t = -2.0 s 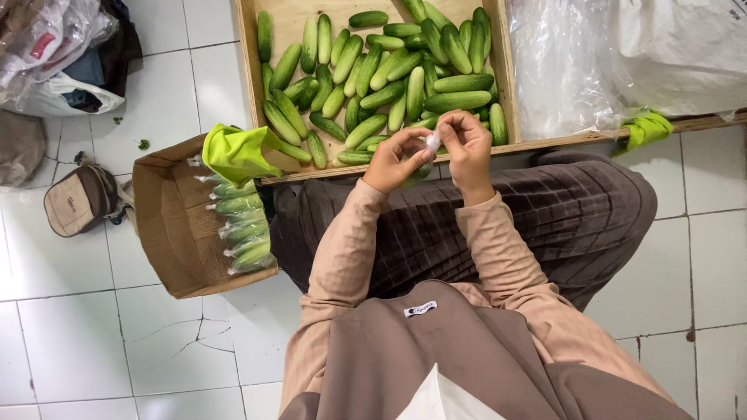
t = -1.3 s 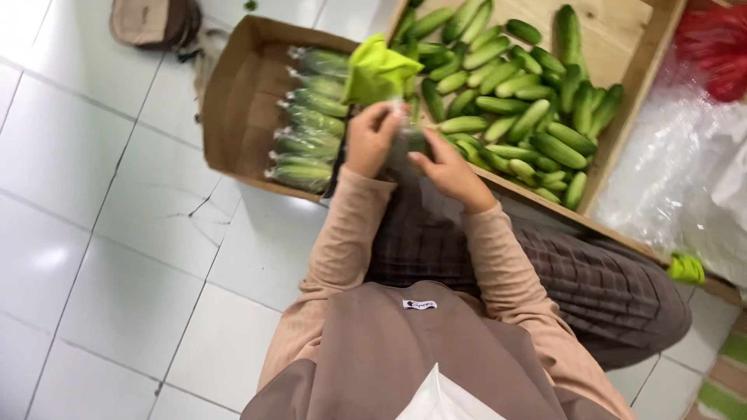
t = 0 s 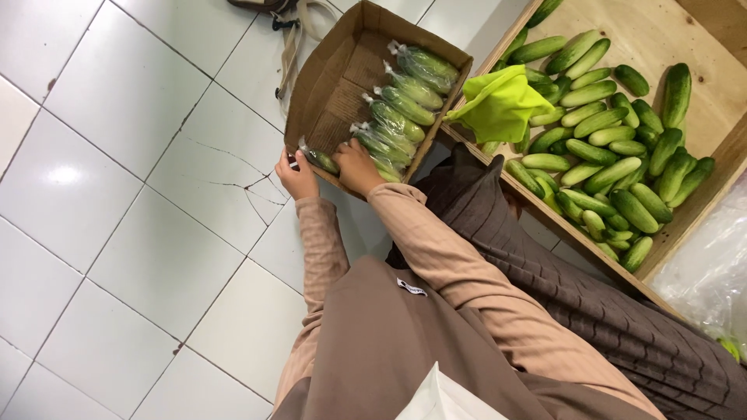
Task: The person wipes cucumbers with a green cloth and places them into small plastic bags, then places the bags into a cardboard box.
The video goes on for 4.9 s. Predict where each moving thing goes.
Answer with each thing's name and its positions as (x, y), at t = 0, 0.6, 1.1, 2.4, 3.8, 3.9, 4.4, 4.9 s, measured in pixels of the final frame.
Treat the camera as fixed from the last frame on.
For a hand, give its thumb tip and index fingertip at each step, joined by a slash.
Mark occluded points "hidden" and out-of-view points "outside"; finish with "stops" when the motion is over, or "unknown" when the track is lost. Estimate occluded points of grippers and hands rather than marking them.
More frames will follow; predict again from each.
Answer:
lime green cloth: (500, 105) (500, 105) (523, 110) (621, 251) (611, 234) (609, 230) (621, 231) (639, 249)
green cucumber: hidden hidden hidden hidden (614, 227) (614, 224) (629, 226) (665, 215)
left hand: (299, 152)/(282, 146) (302, 152)/(278, 145) (453, 146)/(450, 132) (601, 189)/(596, 165) (615, 210)/(609, 223) (616, 202)/(619, 219) (606, 202)/(599, 212) (635, 221)/(635, 203)
right hand: (341, 167)/(335, 163) (375, 132)/(365, 119) (549, 114)/(557, 103) (673, 248)/(657, 251) (687, 230)/(668, 221) (688, 237)/(668, 217) (621, 232)/(646, 215) (706, 253)/(693, 221)

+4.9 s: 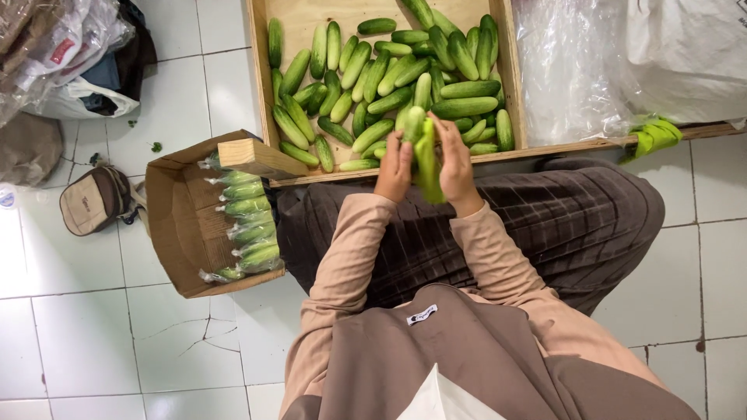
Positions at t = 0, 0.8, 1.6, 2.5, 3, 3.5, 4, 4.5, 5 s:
lime green cloth: (428, 161) (442, 161) (418, 159) (426, 162) (430, 187) (428, 176) (411, 176) (398, 167) (411, 171)
green cucumber: (413, 126) (434, 146) (420, 132) (419, 135) (408, 143) (395, 140) (385, 147) (381, 148) (379, 144)
left hand: (411, 143)/(408, 127) (423, 161)/(432, 147) (403, 145)/(423, 157) (411, 134)/(409, 127) (401, 141)/(402, 119) (377, 133)/(380, 118) (387, 135)/(372, 138) (389, 133)/(388, 139) (380, 131)/(383, 132)
right hand: (441, 135)/(422, 118) (466, 125)/(442, 136) (409, 148)/(419, 123) (430, 138)/(418, 153) (432, 134)/(418, 164) (429, 135)/(426, 159) (410, 148)/(400, 137) (412, 161)/(394, 128) (409, 150)/(406, 154)

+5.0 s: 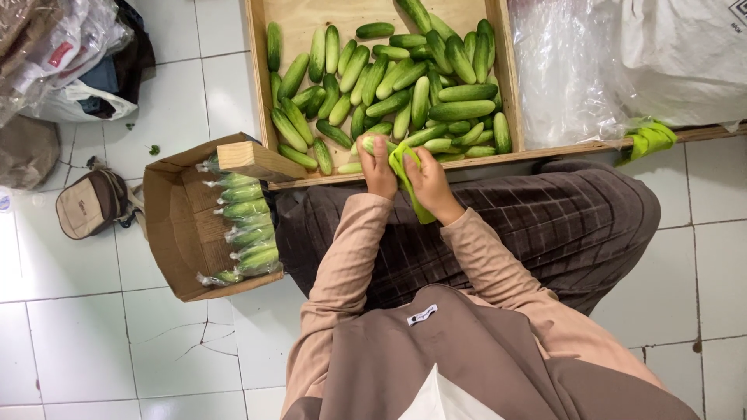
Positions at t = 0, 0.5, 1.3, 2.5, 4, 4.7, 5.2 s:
lime green cloth: (407, 175) (412, 187) (408, 171) (431, 174) (265, 147) (250, 167) (253, 161)
green cucumber: (376, 148) (389, 148) (395, 150) (426, 150) (251, 168) (206, 187) (312, 154)
left hand: (377, 136)/(379, 137) (391, 142)/(395, 139) (389, 155)/(400, 147) (430, 150)/(431, 141) (290, 182)/(252, 160) (226, 180)/(216, 182) (285, 158)/(301, 151)
right hand: (406, 154)/(402, 158) (402, 158)/(392, 155) (409, 153)/(398, 148) (463, 123)/(438, 136) (239, 145)/(262, 149) (223, 148)/(229, 122) (344, 159)/(334, 139)

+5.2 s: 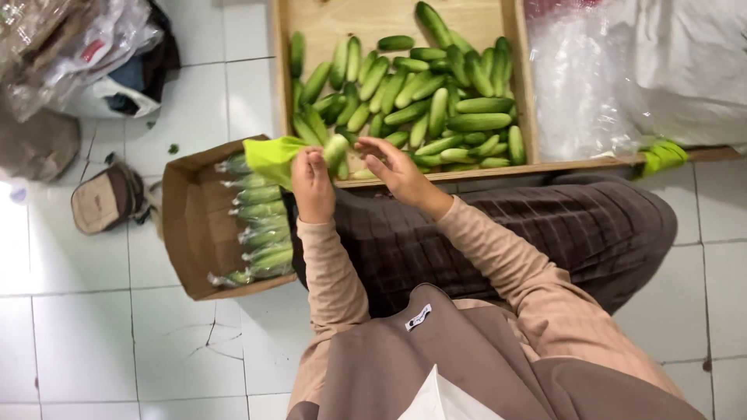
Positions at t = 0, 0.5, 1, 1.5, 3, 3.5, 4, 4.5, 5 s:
green cucumber: (335, 153) (487, 153) (520, 163) (528, 159) (488, 164) (477, 147) (505, 164) (513, 163) (511, 167)
small clear plastic bag: hidden hidden hidden hidden (438, 136) (415, 143) (421, 149) (426, 157) (419, 162)
left hand: (310, 155)/(324, 150) (459, 132)/(456, 140) (533, 136)/(548, 122) (532, 136)/(528, 136) (435, 157)/(434, 137) (424, 146)/(411, 143) (425, 153)/(412, 149) (438, 161)/(423, 159) (422, 156)/(413, 151)
right hand: (366, 159)/(357, 140) (482, 146)/(481, 138) (512, 162)/(513, 158) (521, 156)/(520, 156) (460, 171)/(467, 162) (473, 158)/(477, 131) (494, 174)/(512, 151) (503, 171)/(521, 152) (501, 175)/(521, 155)

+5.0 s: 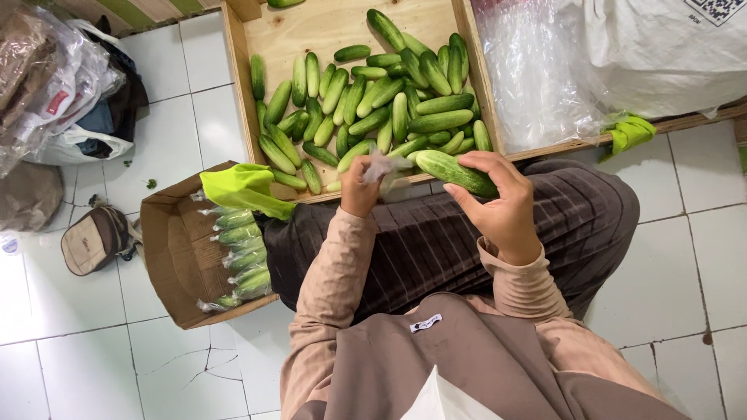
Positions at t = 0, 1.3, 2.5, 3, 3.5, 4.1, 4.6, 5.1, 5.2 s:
green cucumber: (455, 173) (395, 167) (391, 197) (401, 195) (396, 211) (400, 214) (400, 216) stops
small clear plastic bag: (386, 171) (391, 179) (386, 169) (406, 169) (397, 166) (412, 174) (410, 171) (420, 186) (424, 183)
left hand: (388, 166)/(379, 162) (389, 175)/(395, 157) (411, 184)/(409, 195) (421, 198)/(419, 188) (408, 172)/(405, 194) (422, 181)/(410, 198) (409, 173)/(412, 202) (427, 191)/(419, 212) (428, 188)/(418, 213)
right hand: (447, 182)/(461, 161) (389, 169)/(387, 148) (430, 144)/(429, 133) (395, 160)/(387, 167) (415, 152)/(411, 121) (410, 145)/(404, 161) (456, 119)/(446, 103) (413, 158)/(411, 163) (430, 144)/(423, 155)

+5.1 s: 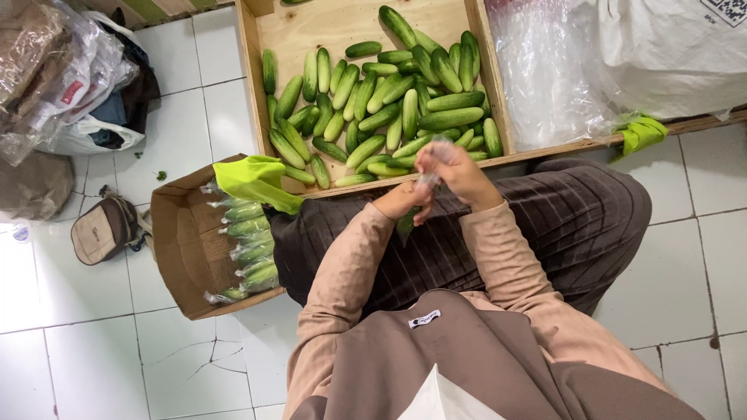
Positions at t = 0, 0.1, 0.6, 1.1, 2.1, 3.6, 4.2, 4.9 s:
green cucumber: (406, 219) (403, 217) hidden hidden (456, 194) hidden hidden hidden
small clear plastic bag: (424, 183) (427, 180) (407, 167) (394, 168) (450, 191) (405, 157) (409, 169) (409, 173)
left hand: (430, 188)/(422, 208) (431, 185)/(421, 210) (410, 172)/(414, 154) (395, 169)/(391, 165) (439, 143)/(439, 140) (403, 157)/(404, 154) (414, 170)/(411, 164) (413, 172)/(412, 168)
right hand: (417, 154)/(415, 159) (435, 141)/(427, 152) (392, 175)/(392, 160) (393, 168)/(400, 157) (441, 158)/(422, 161) (409, 165)/(409, 163) stops

